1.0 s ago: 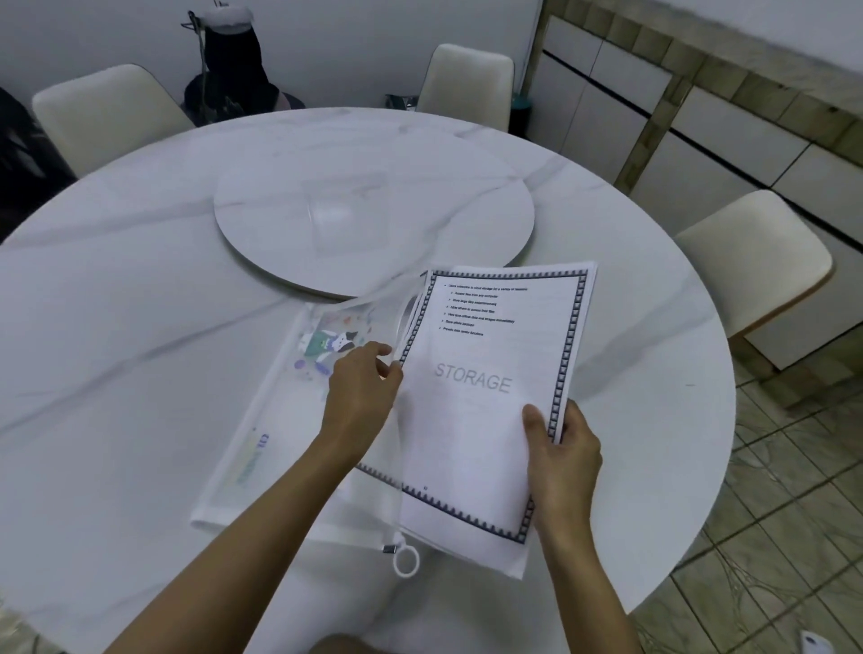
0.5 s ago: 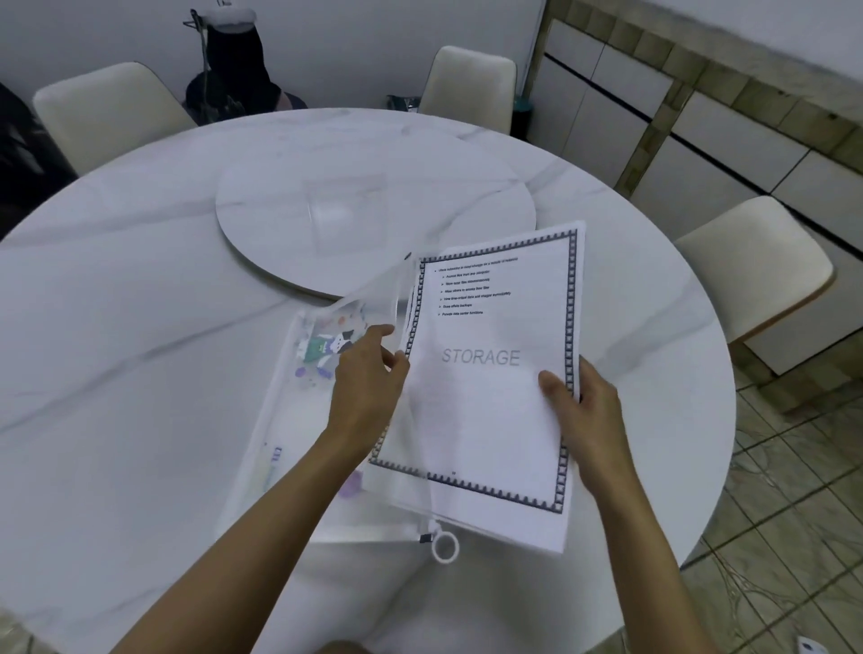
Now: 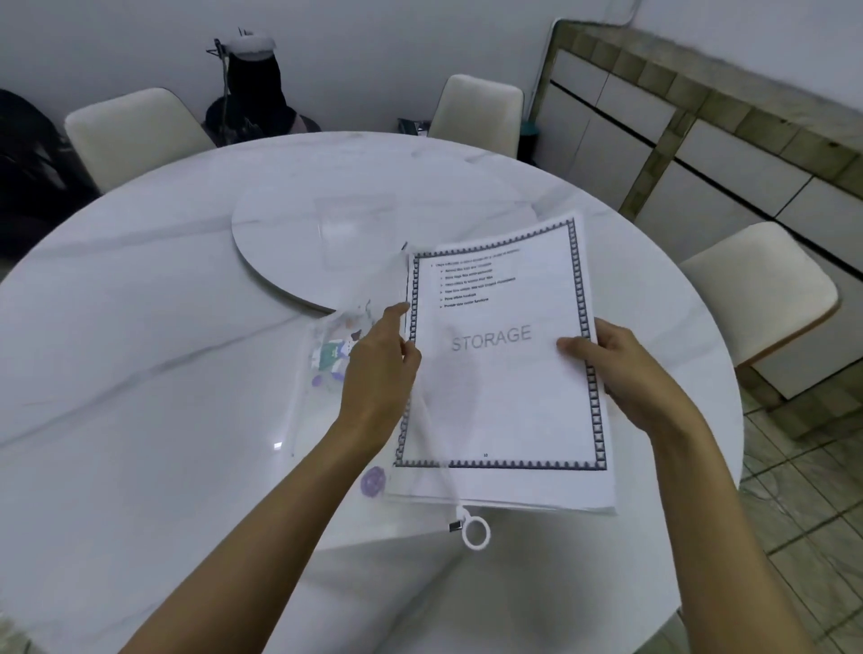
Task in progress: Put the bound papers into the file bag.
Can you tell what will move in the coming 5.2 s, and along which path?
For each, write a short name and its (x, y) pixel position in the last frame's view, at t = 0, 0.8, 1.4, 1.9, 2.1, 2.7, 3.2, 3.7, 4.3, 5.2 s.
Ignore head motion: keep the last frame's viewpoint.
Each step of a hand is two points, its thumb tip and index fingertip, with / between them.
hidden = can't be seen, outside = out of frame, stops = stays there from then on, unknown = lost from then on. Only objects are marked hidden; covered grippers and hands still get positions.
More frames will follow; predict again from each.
bound paper stack: (499, 367) (439, 423) (312, 437) (252, 445) (246, 457) (227, 465) (229, 420) (239, 426) (195, 430) (166, 476)
translucent zipper file bag: (353, 418) (339, 437) (307, 450) (238, 461) (228, 467) (220, 473) (230, 427) (239, 426) (195, 430) (170, 470)
left hand: (406, 337)/(407, 296) (420, 375)/(430, 351) (370, 370)/(377, 333) (275, 380)/(278, 353) (258, 377)/(263, 356) (277, 393)/(277, 373) (221, 450)/(244, 427) (175, 484)/(153, 473) (129, 498)/(126, 504) (26, 519)/(21, 516)
right hand: (557, 338)/(545, 326) (501, 368)/(490, 363) (373, 381)/(366, 387) (352, 409)/(342, 391) (358, 434)/(338, 411) (311, 457)/(306, 471) (295, 403)/(283, 409) (293, 339)/(292, 347) (99, 492)/(84, 473) (165, 365)/(173, 362)

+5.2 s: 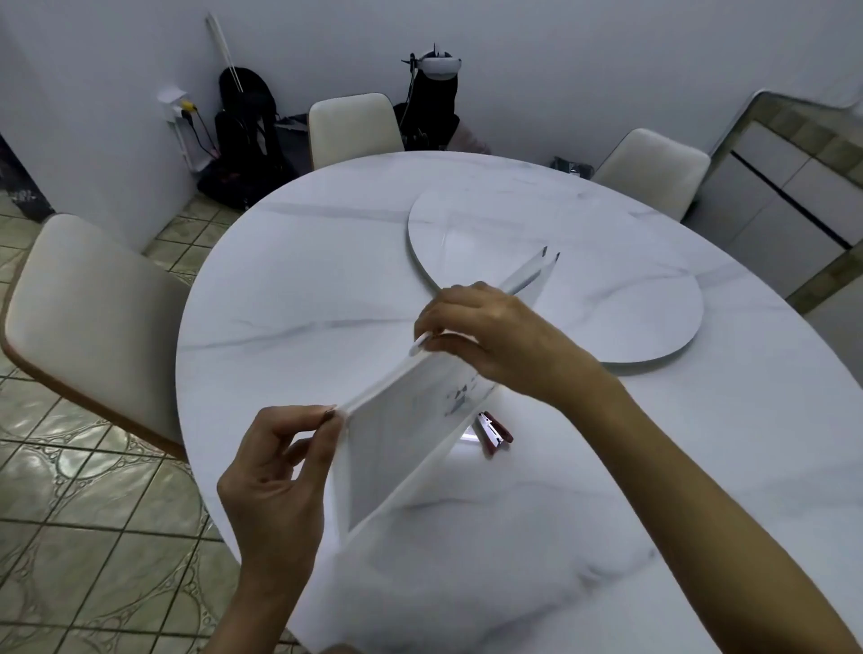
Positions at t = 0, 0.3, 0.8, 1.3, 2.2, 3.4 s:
bound paper stack: (411, 425) (394, 414) (399, 392) (465, 412) (508, 581) (487, 508)
translucent zipper file bag: (415, 421) (398, 411) (403, 390) (466, 405) (508, 577) (488, 506)
small red stapler: (494, 433) (494, 433) (494, 433) (494, 433) (494, 433) (511, 448)
left hand: (338, 420)/(335, 416) (275, 387)/(275, 388) (251, 341)/(254, 347) (309, 273)/(313, 273) (411, 440)/(407, 433) (419, 387)/(417, 378)
right hand: (423, 333)/(417, 332) (499, 283)/(492, 280) (576, 278)/(573, 277) (637, 365)/(636, 362) (633, 525)/(636, 519) (509, 461)/(512, 437)

